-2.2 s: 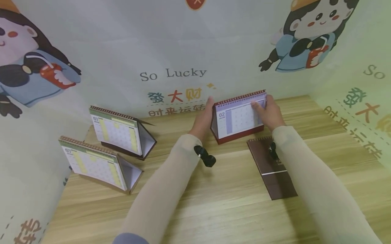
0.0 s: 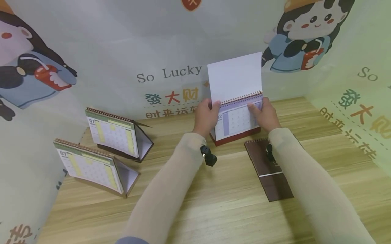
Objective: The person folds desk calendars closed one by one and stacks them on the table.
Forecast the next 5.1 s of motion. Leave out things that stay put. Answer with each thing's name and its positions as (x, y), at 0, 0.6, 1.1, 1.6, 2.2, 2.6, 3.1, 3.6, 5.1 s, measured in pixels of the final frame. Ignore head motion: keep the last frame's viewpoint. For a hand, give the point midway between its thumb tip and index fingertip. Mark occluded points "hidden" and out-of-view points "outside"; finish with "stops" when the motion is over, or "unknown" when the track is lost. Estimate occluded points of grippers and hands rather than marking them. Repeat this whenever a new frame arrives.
right hand: (245, 104) (245, 104) (245, 104) (246, 104) (276, 69) (269, 70) (262, 89) (258, 101) (246, 104)

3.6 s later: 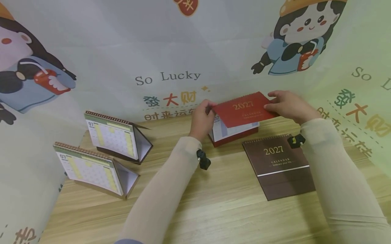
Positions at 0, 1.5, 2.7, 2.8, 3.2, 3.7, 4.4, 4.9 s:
red desk calendar: (238, 117) (236, 120) (234, 121) (234, 121) (235, 120) (236, 100) (212, 113) (203, 136)
left hand: (210, 109) (209, 109) (211, 119) (211, 119) (211, 117) (208, 102) (183, 109) (175, 128)
right hand: (255, 102) (243, 105) (238, 106) (238, 106) (241, 104) (247, 86) (227, 102) (217, 122)

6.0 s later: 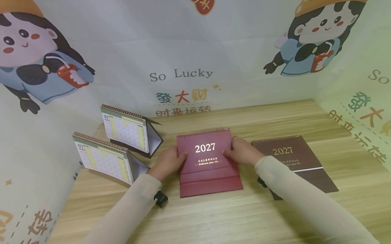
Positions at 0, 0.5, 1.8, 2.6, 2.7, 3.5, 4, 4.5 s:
red desk calendar: (208, 161) (209, 168) hidden (208, 168) (208, 168) (208, 168) (208, 163) (217, 158)

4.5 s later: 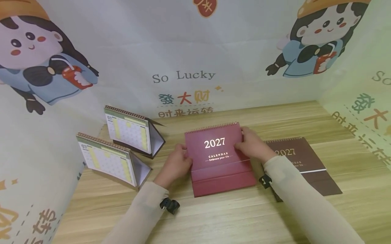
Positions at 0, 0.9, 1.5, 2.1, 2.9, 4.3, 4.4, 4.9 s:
red desk calendar: (219, 159) (271, 154) (288, 163) (291, 166) stops
left hand: (186, 150) (233, 147) (254, 158) (260, 164) (234, 151) (107, 139) (95, 135) (83, 135)
right hand: (230, 135) (275, 130) (287, 137) (290, 140) (276, 130) (190, 143) (183, 145) (155, 157)

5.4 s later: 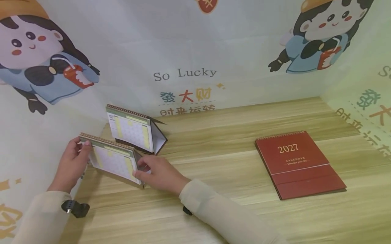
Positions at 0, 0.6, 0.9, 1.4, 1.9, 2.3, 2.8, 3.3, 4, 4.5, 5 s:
left hand: (90, 138) (90, 137) (90, 136) (90, 137) (90, 137) (90, 137) (91, 136) (91, 137) (90, 137) (92, 138) (74, 120)
right hand: (136, 166) (138, 161) (139, 159) (136, 155) (133, 154) (131, 149) (126, 145) (126, 145) (127, 148) stops

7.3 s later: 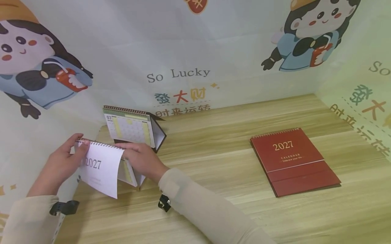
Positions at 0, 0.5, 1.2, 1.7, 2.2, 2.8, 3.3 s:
white desk calendar with tan base: (105, 166) (106, 166) (107, 162) (107, 162) (93, 151) (135, 151) (189, 156)
left hand: (88, 136) (88, 136) (89, 142) (98, 150) (80, 144) (108, 147) (158, 149)
right hand: (119, 148) (116, 148) (123, 157) (126, 158) (117, 150) (156, 135) (201, 136)

